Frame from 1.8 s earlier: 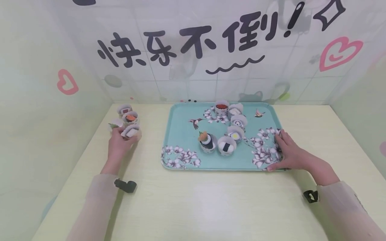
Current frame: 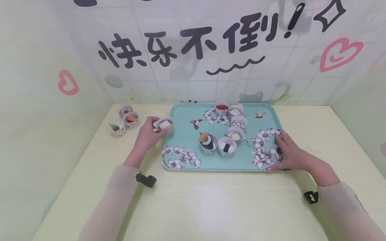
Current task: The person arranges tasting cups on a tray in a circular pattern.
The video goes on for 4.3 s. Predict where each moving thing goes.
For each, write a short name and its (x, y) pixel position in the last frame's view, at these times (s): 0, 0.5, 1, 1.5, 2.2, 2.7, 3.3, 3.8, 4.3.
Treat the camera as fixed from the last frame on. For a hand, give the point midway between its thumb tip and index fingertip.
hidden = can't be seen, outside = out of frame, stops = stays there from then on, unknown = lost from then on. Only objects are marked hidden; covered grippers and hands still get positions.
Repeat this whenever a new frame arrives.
paper cup with white sushi: (163, 125) (177, 126) (188, 129) (192, 132) (195, 133) stops
left hand: (158, 124) (171, 126) (181, 129) (186, 132) (190, 132) (191, 132) (191, 133) (186, 134) (178, 132)

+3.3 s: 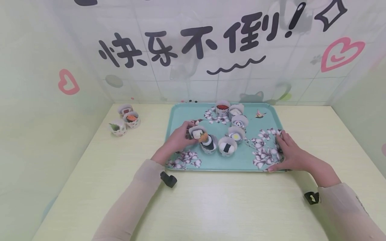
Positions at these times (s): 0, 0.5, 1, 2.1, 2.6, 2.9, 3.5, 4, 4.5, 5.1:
left hand: (191, 133) (187, 134) (178, 132) (151, 126) (132, 118) (119, 116) (107, 118) (110, 124) (110, 126) (109, 121)

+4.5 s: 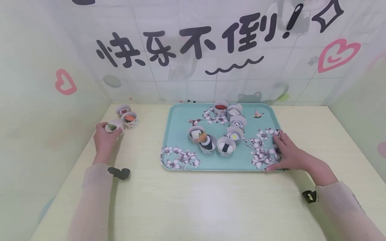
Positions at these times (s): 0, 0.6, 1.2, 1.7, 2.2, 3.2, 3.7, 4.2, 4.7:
paper cup with green-topped sushi: (115, 128) (113, 123) (113, 115) (124, 112) (142, 110) (177, 114) (188, 120) (190, 122) (191, 122)
left hand: (108, 126) (107, 122) (107, 114) (119, 111) (136, 110) (172, 114) (183, 118) (185, 122) (182, 120)

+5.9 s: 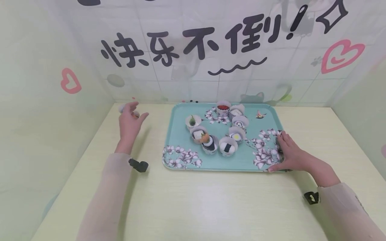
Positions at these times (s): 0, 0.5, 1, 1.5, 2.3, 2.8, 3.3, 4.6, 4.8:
paper cup with orange salmon sushi: (133, 119) (133, 119) (132, 119) (133, 119) (147, 110) (168, 103) (191, 103) (198, 114) (198, 114)
left hand: (137, 107) (123, 113) (126, 116) (127, 118) (140, 109) (163, 102) (186, 102) (180, 99) (172, 96)

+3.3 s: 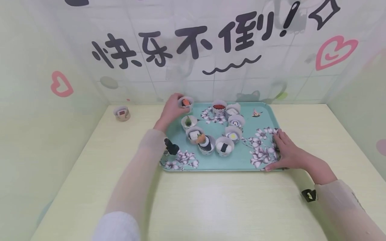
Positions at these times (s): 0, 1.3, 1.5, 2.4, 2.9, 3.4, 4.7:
paper cup with orange salmon sushi: (186, 104) (194, 115) stops
paper cup with dark red tuna sushi: (122, 114) (122, 114) (122, 114) (122, 114) (122, 114) (122, 113) (185, 93)
left hand: (181, 102) (175, 100) (166, 97) (115, 103) (113, 108) (117, 110) (180, 91)

